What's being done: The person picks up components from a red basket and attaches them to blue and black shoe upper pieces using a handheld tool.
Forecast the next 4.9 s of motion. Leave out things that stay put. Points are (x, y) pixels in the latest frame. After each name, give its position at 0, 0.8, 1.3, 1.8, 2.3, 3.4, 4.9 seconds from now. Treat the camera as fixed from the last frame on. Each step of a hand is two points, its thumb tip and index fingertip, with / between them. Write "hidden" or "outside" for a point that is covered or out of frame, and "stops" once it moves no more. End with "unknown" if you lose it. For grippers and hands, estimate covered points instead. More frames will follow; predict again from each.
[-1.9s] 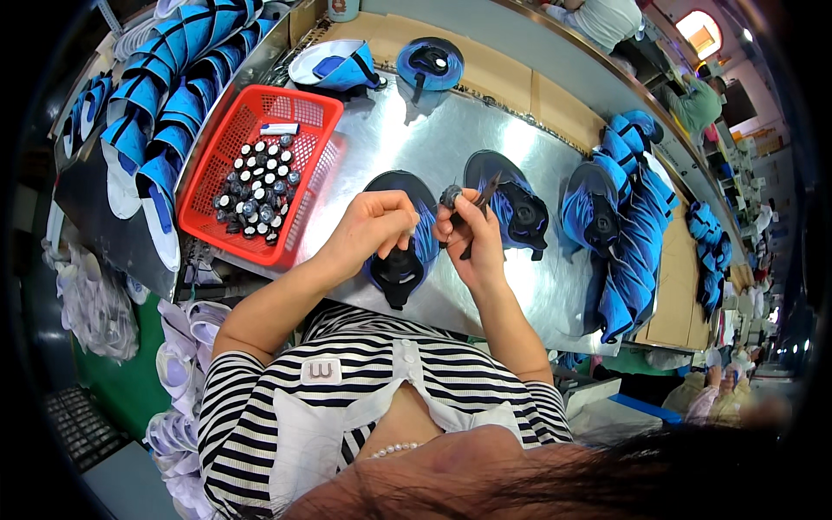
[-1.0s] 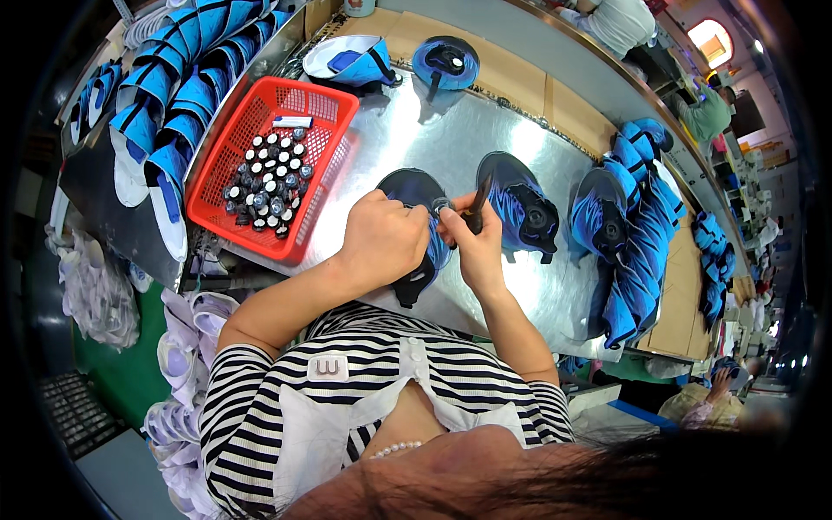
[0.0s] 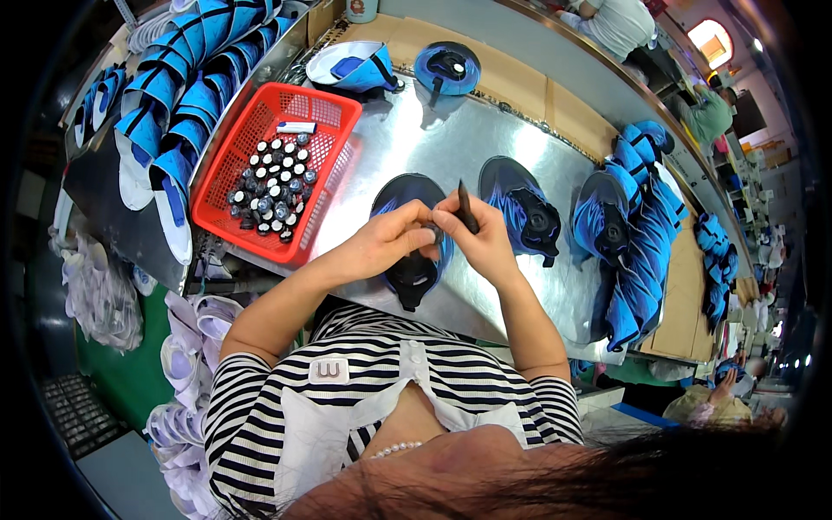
black thread snips: (465, 208) (532, 244) (454, 244) (479, 247) (467, 248) (525, 228) (500, 240)
blue and black shoe upper: (412, 238) (417, 227) (412, 230) (412, 230) (412, 230) (410, 228) (426, 271)
round black lace dial: (432, 226) (414, 205) hidden hidden hidden hidden hidden
left hand: (432, 237)/(433, 228) (445, 211)/(441, 215) (431, 229)/(433, 232) (436, 231)/(436, 231) (439, 243)/(432, 241) (434, 221)/(434, 219) (415, 223)/(414, 235)
right hand: (439, 219)/(437, 216) (507, 225)/(511, 206) (457, 234)/(458, 218) (458, 242)/(461, 236) (459, 266)/(458, 225) (489, 215)/(486, 205) (514, 236)/(513, 232)

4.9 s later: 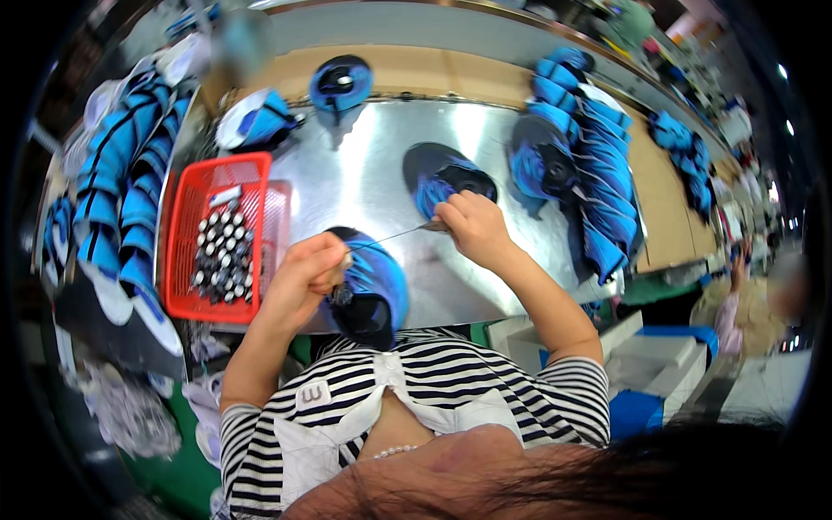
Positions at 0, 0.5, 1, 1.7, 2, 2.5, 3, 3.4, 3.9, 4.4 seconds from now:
black thread snips: (438, 226) (553, 185) (559, 193) (566, 203) (533, 204) (427, 210) (404, 247) (386, 257) (392, 242) (394, 200)
blue and black shoe upper: (364, 286) (277, 30) (264, 64) stops
blue and black shoe upper: (447, 181) (447, 181) (353, 215) (341, 243) stops
blue and black shoe upper: (541, 159) (522, 180) (438, 206) stops
blue and black shoe upper: (554, 120) (554, 120) (551, 119) (496, 159) stops
round black lace dial: hidden hidden hidden hidden hidden (351, 226) (340, 224) (344, 225) (349, 232) (363, 208)
left hand: (340, 246)/(344, 256) (345, 120)/(340, 63) (366, 291)/(395, 248) (244, 206)/(232, 203) (252, 196)/(246, 183) (351, 231)/(351, 214) (330, 228)/(338, 214) (337, 230)/(338, 217) (347, 239)/(347, 224) (347, 278)/(354, 257)
right hand: (451, 217)/(448, 214) (552, 189)/(556, 180) (547, 121)/(559, 105) (574, 178)/(561, 176) (463, 232)/(448, 211) (391, 223)/(390, 221) (378, 245)/(380, 238) (379, 242)/(377, 238) (368, 246)/(368, 233) (372, 207)/(370, 207)

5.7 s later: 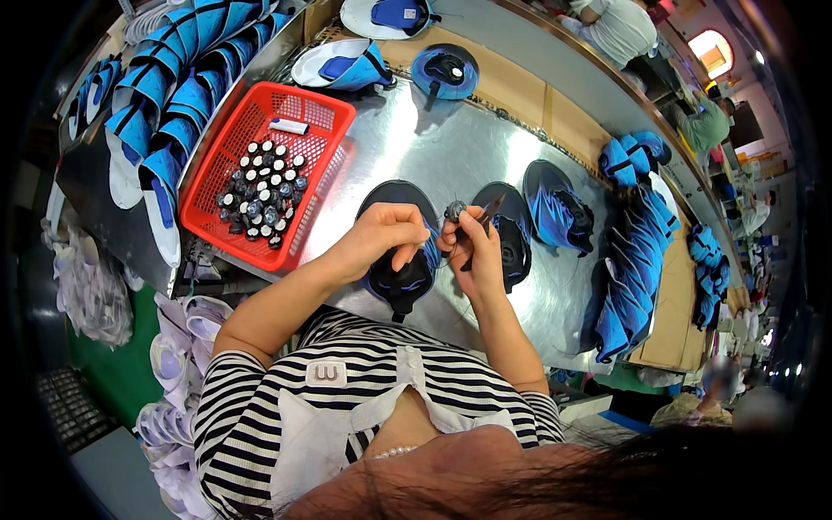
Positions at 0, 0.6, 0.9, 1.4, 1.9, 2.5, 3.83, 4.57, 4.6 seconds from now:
black thread snips: (486, 214) (470, 211) (469, 219) (513, 231) (482, 254) (461, 257) hidden (446, 239) (444, 249)
blue and black shoe upper: (399, 247) (399, 247) (399, 247) (403, 190) (396, 244) stops
round black lace dial: (455, 211) (432, 231) hidden hidden hidden hidden hidden hidden hidden
left hand: (426, 230)/(417, 244) (426, 238)/(426, 237) (427, 240)/(429, 225) (434, 223)/(434, 214) (431, 246)/(435, 244) (430, 245)/(425, 246) (435, 231)/(433, 225) (419, 231)/(419, 236) (421, 236)/(421, 240)
right hand: (464, 216)/(459, 215) (443, 225)/(440, 220) (445, 216)/(443, 221) (495, 224)/(488, 229) (456, 252)/(457, 243) (447, 280)/(444, 245) (496, 216)/(491, 207) (455, 247)/(457, 226) (451, 257)/(452, 234)

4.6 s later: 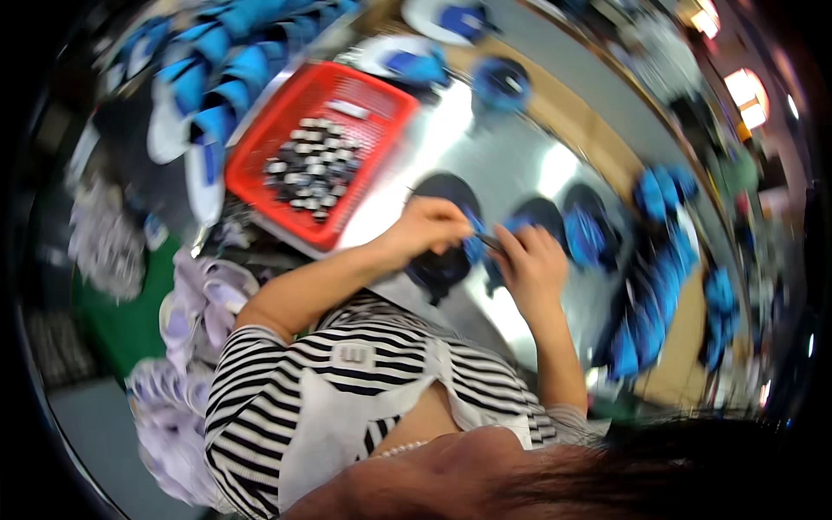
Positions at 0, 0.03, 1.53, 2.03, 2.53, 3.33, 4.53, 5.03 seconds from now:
black thread snips: (491, 242) (488, 251) (609, 250) (507, 281) (546, 235) hidden (527, 264) (507, 265)
blue and black shoe upper: (442, 237) (442, 237) (424, 23) (437, 45) stops
blue and black shoe upper: (590, 229) (590, 229) (582, 231) (545, 221) stops
round black lace dial: hidden hidden hidden hidden hidden (472, 221) (475, 226) (475, 243)
left hand: (469, 230)/(467, 235) (470, 234)/(468, 239) (502, 191)/(528, 138) (388, 173)/(398, 155) (364, 140)/(365, 134) (471, 225)/(477, 214) (472, 231)/(484, 212) (470, 248)/(485, 221)
right hand: (498, 252)/(504, 231) (493, 260)/(498, 238) (603, 254)/(608, 248) (516, 280)/(513, 252) (517, 230)/(507, 228) (500, 270)/(500, 252) (494, 258)/(493, 259) (483, 259)/(486, 256)

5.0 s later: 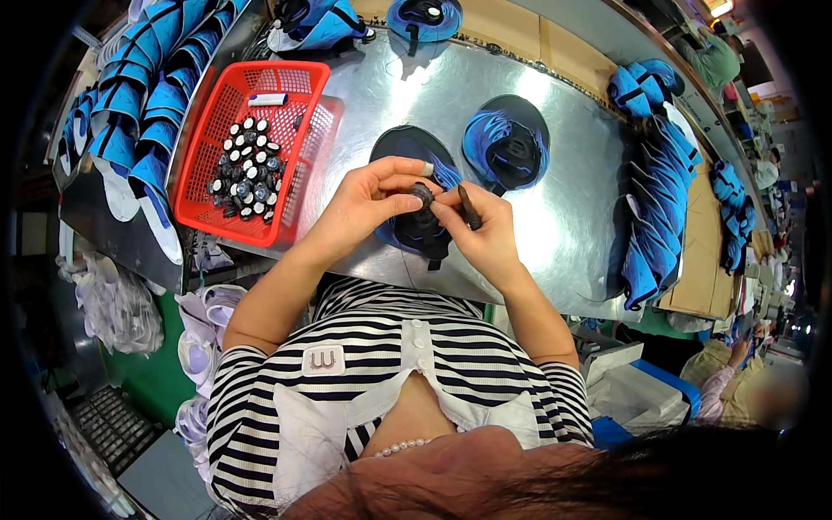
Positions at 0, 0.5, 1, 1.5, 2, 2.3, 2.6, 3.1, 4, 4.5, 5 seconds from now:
black thread snips: (468, 208) (468, 206) (484, 199) (473, 200) (465, 197) (445, 209) (481, 152) (508, 171) (483, 175) (503, 178) (486, 194)
round black lace dial: (421, 195) (418, 190) (406, 172) (412, 182) (413, 192) (417, 198) (445, 151) (468, 166) (439, 192) (408, 200) hidden
left hand: (416, 202)/(427, 165) (406, 195)/(413, 149) (398, 177)/(406, 152) (404, 185)/(412, 158) (409, 201)/(416, 160) (405, 206)/(404, 145) (398, 240)/(416, 220) (429, 196)/(415, 207) (427, 199)/(433, 193) (396, 170)/(414, 175) (430, 188)/(428, 190)
right hand: (438, 208)/(441, 204) (431, 206)/(436, 187) (444, 194)/(443, 187) (438, 200)/(440, 200) (430, 206)/(435, 198) (425, 211)/(431, 190) (454, 158)/(451, 157) (479, 171)/(473, 165) (449, 190)/(446, 178) (487, 176)/(480, 189) (492, 195)/(485, 175)

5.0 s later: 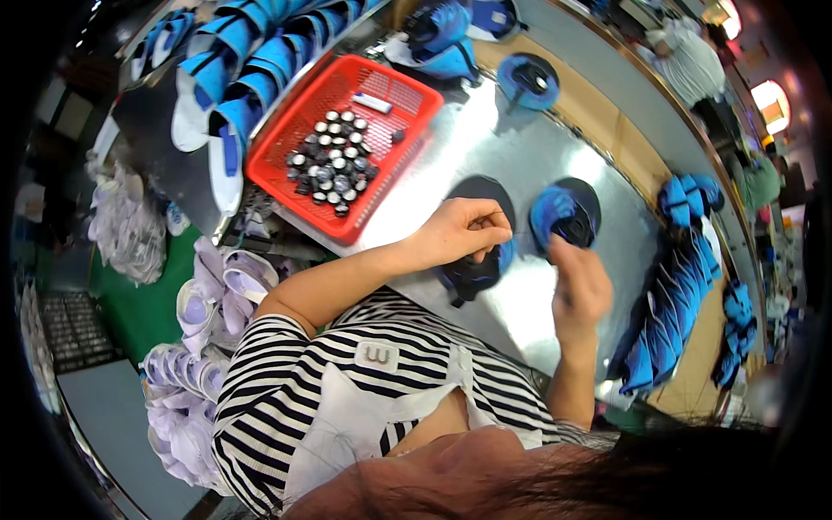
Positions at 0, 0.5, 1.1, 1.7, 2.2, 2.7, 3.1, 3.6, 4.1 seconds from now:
black thread snips: (548, 256) (531, 265) (517, 254) (475, 240) (554, 233) (528, 267) (543, 261) (518, 265) (532, 249)
left hand: (505, 237)/(501, 238) (490, 239)/(492, 238) (497, 247)/(488, 249) (470, 195)/(477, 202) (498, 238)/(495, 234) (492, 234)/(492, 239) (495, 244)/(503, 242) (495, 241)/(494, 246) (505, 240)/(496, 250)
right hand: (553, 259)/(556, 240) (509, 254)/(515, 249) (513, 269)/(518, 238) (479, 245)/(489, 225) (537, 228)/(527, 228) (519, 257)/(521, 235) (514, 252)/(518, 252) (506, 276)/(512, 243) (530, 260)/(537, 239)

